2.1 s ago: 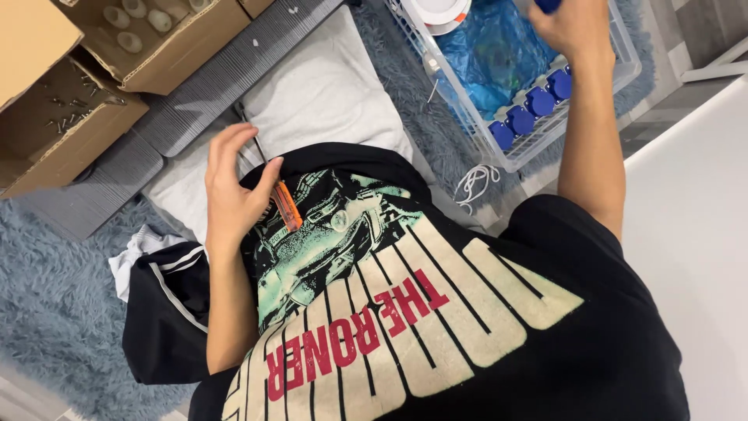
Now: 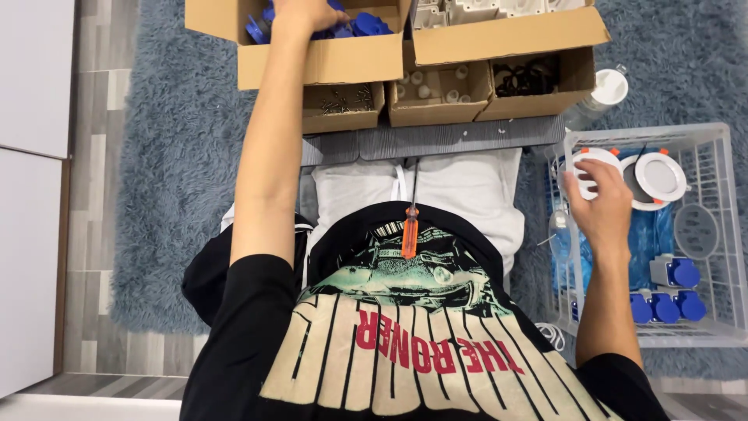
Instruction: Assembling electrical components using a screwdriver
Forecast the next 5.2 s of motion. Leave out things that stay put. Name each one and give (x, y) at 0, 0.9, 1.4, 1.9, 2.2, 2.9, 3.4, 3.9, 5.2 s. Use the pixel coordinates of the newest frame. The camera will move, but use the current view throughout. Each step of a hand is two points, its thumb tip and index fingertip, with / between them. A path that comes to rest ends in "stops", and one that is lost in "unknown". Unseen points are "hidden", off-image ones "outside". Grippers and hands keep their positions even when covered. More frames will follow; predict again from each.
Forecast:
blue socket cover with black insert: hidden outside (369, 40) (400, 137) (397, 142) (394, 139) (381, 153) (384, 154) (397, 143)
black gasket ring: hidden hidden hidden hidden hidden (515, 70) (480, 121) (419, 143) (398, 139)
left hand: (349, 15)/(326, 11) outside (368, 57)/(360, 52) (395, 158)/(395, 156) (396, 158)/(395, 167) (398, 165)/(399, 161) (412, 160)/(405, 121) (397, 158)/(405, 153) (381, 141)/(387, 144)
right hand: (567, 177)/(576, 167) (439, 176)/(436, 163) (523, 78)/(528, 74) (500, 64)/(509, 50) (514, 84)/(536, 75) (525, 70)/(526, 59) (491, 107)/(497, 98) (438, 137)/(441, 119) (413, 141)/(411, 142)

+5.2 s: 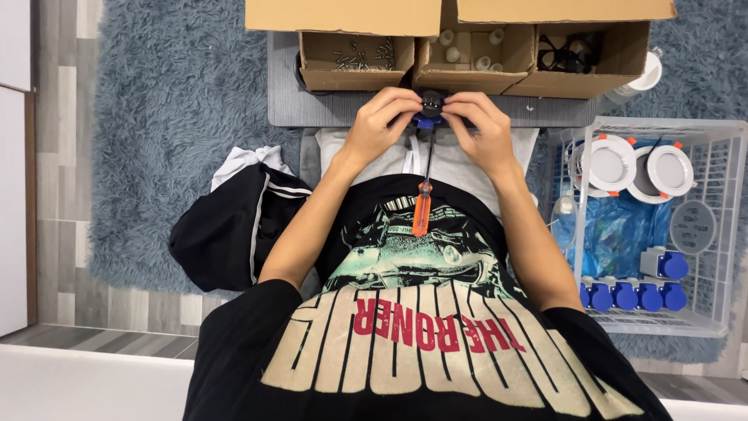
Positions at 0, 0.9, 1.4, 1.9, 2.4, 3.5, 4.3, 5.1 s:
blue socket cover with black insert: (430, 109) (430, 109) (431, 109) (433, 107) (430, 108) (428, 108) (417, 121) (385, 105)
black gasket ring: (431, 104) (431, 104) (431, 104) (433, 102) (432, 104) (428, 105) (417, 119) (380, 105)
left hand: (413, 105)/(420, 108) (417, 111)/(423, 109) (419, 113)/(422, 113) (418, 115)/(421, 116) (431, 130)/(420, 100) (429, 135)/(415, 89) (420, 144)/(411, 98) (396, 138)/(369, 80)
right hand: (446, 108)/(445, 109) (443, 109)/(442, 109) (444, 111)/(444, 110) (446, 114)/(445, 114) (445, 115)/(444, 115) (442, 125)/(443, 121) outside outside

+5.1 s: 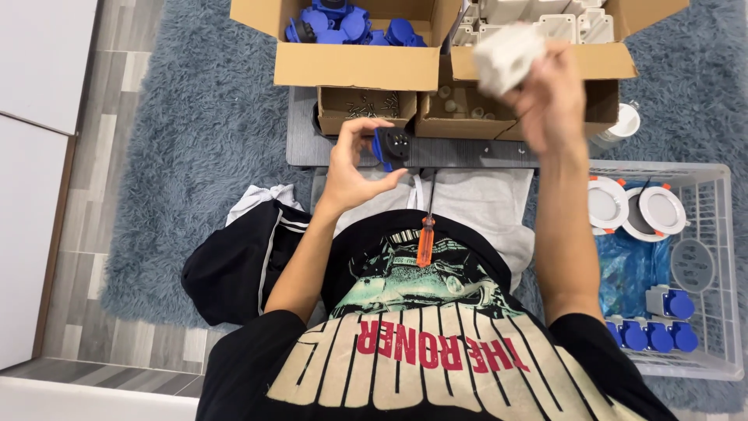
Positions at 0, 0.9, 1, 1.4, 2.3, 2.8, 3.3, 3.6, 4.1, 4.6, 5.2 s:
blue socket cover with black insert: (392, 147) (418, 173) (419, 173) (422, 173) (406, 169) (396, 164) (391, 165) (394, 162) (391, 146) (383, 143) (388, 153)
white socket housing: (507, 58) (434, 170) (435, 171) (435, 169) (415, 155) (408, 149) (408, 153) (410, 152) (408, 147) (398, 140) (401, 142)
small white threaded plug: hidden hidden hidden hidden hidden hidden hidden hidden hidden (452, 104) (426, 163)
left hand: (401, 175)/(377, 127) (423, 198)/(416, 152) (424, 197)/(419, 153) (427, 200)/(424, 156) (416, 165)/(412, 123) (417, 166)/(407, 123) (418, 176)/(410, 127) (408, 162)/(406, 129) (391, 145)/(399, 126) (388, 146)/(387, 122) (398, 151)/(386, 125)
right hand: (531, 64)/(531, 53) (416, 204)/(434, 149) (418, 203)/(437, 148) (422, 199)/(442, 144) (409, 191)/(428, 139) (440, 107)/(455, 106) (438, 91)/(451, 90) (444, 103)/(452, 88) (456, 106)/(454, 91) (453, 113)/(449, 102) (428, 170)/(426, 157)

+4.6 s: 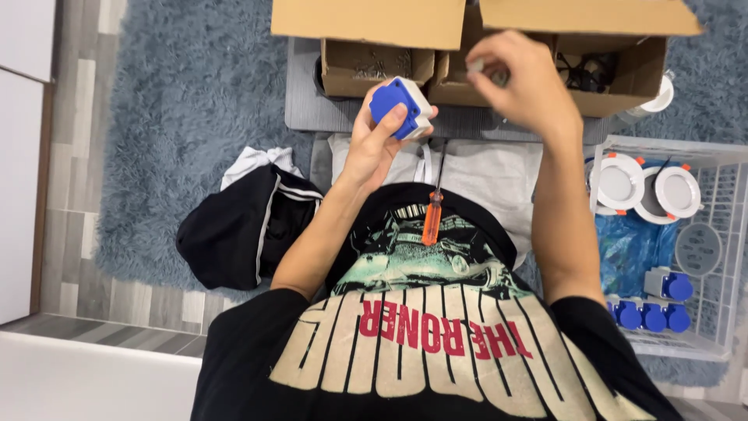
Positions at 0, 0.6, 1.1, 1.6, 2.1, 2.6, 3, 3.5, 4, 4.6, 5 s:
orange-handled screwdriver: (435, 203) (435, 203) (435, 203) (435, 203) (435, 203) (435, 203) (435, 203) (435, 203) (435, 203) (434, 209) (465, 183)
blue socket cover with black insert: (394, 109) (399, 120) (403, 128) (412, 136) (423, 144) (439, 163) (443, 173) (437, 187) (439, 172) (427, 113) (430, 113)
white socket housing: (411, 106) (415, 109) (419, 115) (424, 118) (429, 121) (437, 135) (448, 150) (448, 170) (443, 147) (414, 124) (418, 125)
small white threaded plug: (476, 67) (441, 135) (444, 131) (448, 133) (452, 131) hidden hidden hidden hidden hidden hidden
left hand: (400, 113)/(399, 85) (411, 120)/(398, 88) (418, 127)/(404, 96) (427, 135)/(413, 96) (451, 155)/(429, 101) (459, 172)/(436, 109) (453, 181)/(456, 126) (444, 188)/(473, 148) (453, 192)/(453, 120) (436, 138)/(426, 92) (438, 135)/(425, 96)
right hand: (476, 78)/(472, 65) (443, 142)/(442, 128) (446, 139)/(448, 127) (451, 140)/(454, 129) (450, 140)/(456, 130) (465, 125)/(456, 130) (473, 116)/(452, 133) (463, 118)/(436, 143) (446, 148)/(434, 154) (444, 213)/(428, 204) (460, 191)/(454, 170)

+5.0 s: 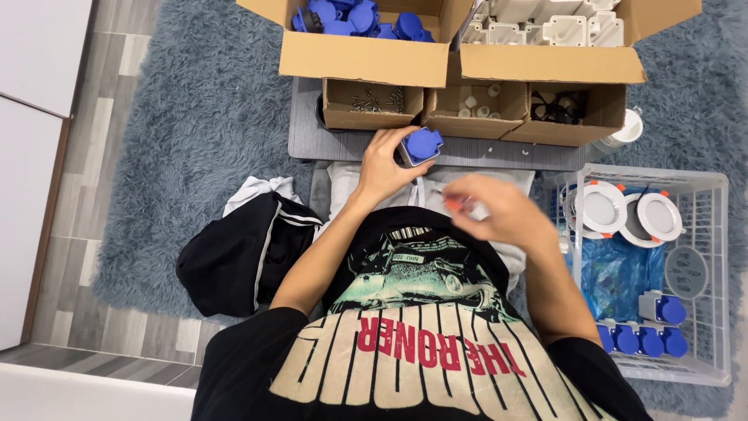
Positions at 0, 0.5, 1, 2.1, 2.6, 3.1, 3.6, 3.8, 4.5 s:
orange-handled screwdriver: (456, 205) (467, 114) (426, 104) (494, 90) (500, 97) (505, 102) (510, 98) (505, 97) (472, 97)
small metal screw: hidden hidden hidden (380, 92) (382, 101) (386, 111) (421, 140) (442, 144) (440, 143)
left hand: (432, 164)/(418, 128) (430, 163)/(414, 130) (430, 161)/(408, 123) (382, 101)/(384, 87) (381, 108)/(384, 95) (386, 117)/(390, 106) (425, 146)/(425, 136) (434, 174)/(435, 127) (436, 162)/(433, 144)
right hand: (453, 214)/(446, 194) (479, 119)/(525, 107) (427, 107)/(449, 94) (528, 87)/(564, 73) (536, 92)/(574, 78) (535, 101)/(579, 80) (533, 85)/(606, 34) (531, 77)/(573, 47) (481, 86)/(499, 56)

